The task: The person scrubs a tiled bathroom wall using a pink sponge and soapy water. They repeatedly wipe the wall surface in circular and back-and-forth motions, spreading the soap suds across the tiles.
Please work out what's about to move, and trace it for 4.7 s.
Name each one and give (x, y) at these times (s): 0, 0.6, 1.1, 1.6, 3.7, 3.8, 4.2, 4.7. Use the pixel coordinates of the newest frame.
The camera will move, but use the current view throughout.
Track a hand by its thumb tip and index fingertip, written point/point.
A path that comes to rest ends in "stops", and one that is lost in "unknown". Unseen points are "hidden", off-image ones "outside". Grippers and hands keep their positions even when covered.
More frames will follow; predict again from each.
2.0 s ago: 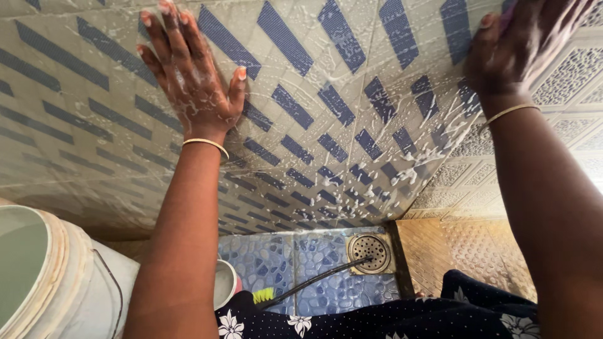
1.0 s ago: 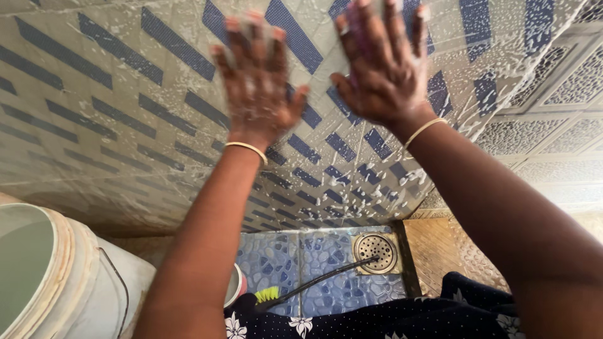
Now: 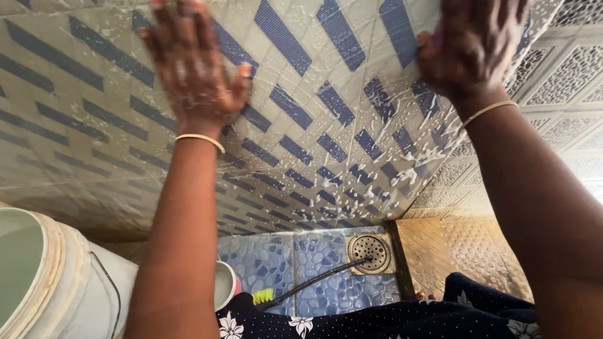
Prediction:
pink sponge: (443, 38) (490, 19) (451, 26) (416, 33) hidden hidden (338, 43) (364, 42)
left hand: (245, 53)/(196, 10) (206, 66)/(141, 22) (249, 60)/(193, 18) (350, 95)/(336, 45) (274, 53)/(224, 7) (284, 56)/(237, 9) (338, 96)/(323, 48) (319, 169)/(336, 142)
right hand: (432, 25)/outside (476, 20)/outside (437, 20)/outside (401, 26)/outside unknown

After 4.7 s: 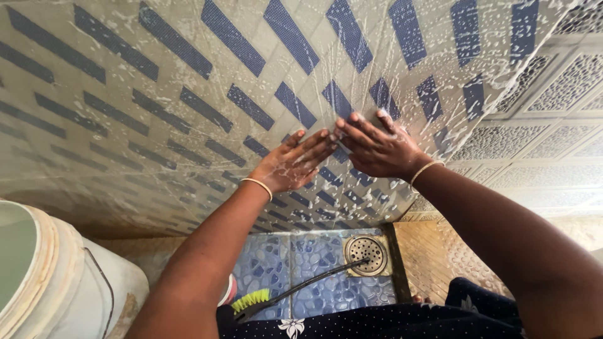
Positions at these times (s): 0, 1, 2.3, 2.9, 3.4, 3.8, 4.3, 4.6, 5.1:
pink sponge: (370, 44) (419, 44) (375, 27) (429, 39) (400, 64) (350, 83) (391, 1) (427, 25) (432, 49)
left hand: (318, 170)/(337, 144) (286, 71)/(274, 20) (339, 79)/(323, 27) (289, 61)/(272, 11) (299, 107)/(276, 73) (335, 140)/(336, 97) (277, 76)/(241, 24) (265, 93)/(231, 48) (276, 124)/(251, 90)
right hand: (347, 153)/(334, 131) (401, 48)/outside (346, 72)/(356, 5) (403, 47)/outside (382, 87)/(390, 48) (342, 105)/(335, 72) (372, 29)/outside (405, 34)/outside (405, 82)/(425, 35)

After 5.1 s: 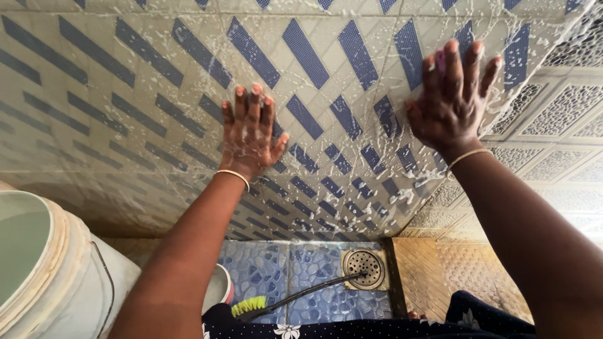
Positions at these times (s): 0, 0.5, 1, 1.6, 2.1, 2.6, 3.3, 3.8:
pink sponge: (440, 66) (367, 117) (409, 96) (477, 62) (452, 82) (356, 99) (368, 44) hidden
left hand: (286, 130)/(265, 97) (327, 161)/(336, 128) (340, 87)/(325, 33) (299, 61)/(257, 14) (297, 99)/(270, 64) (327, 137)/(320, 100) (342, 97)/(322, 42) (292, 66)/(247, 7)
right hand: (413, 96)/(434, 52) (363, 143)/(359, 108) (376, 98)/(382, 53) (460, 62)/(520, 1) (425, 93)/(472, 53) (343, 133)/(348, 88) (350, 82)/(362, 26) unknown

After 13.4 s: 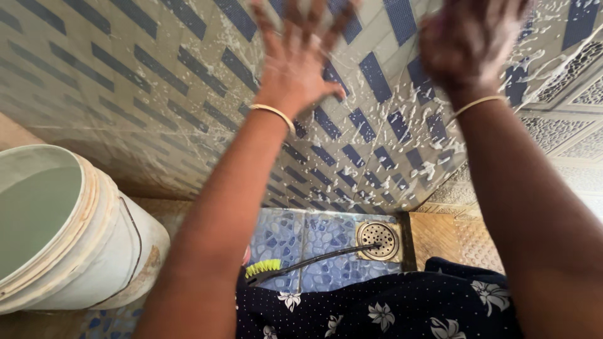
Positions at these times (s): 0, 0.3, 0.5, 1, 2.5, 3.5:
pink sponge: hidden hidden hidden (364, 57) (471, 31) (504, 68)
left hand: (346, 91)/outside (324, 70)/outside (332, 70)/outside (339, 106)/(353, 20) (337, 104)/(321, 60) (322, 121)/(319, 83)

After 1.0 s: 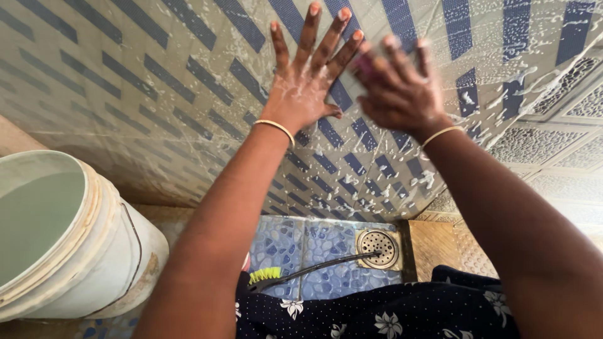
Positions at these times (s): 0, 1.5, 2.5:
pink sponge: (367, 67) (472, 43) (504, 80)
left hand: (341, 114)/(356, 31) (339, 112)/(324, 69) (324, 128)/(321, 91)
right hand: (359, 90)/(355, 53) (454, 65)/(474, 20) (463, 109)/(491, 74)

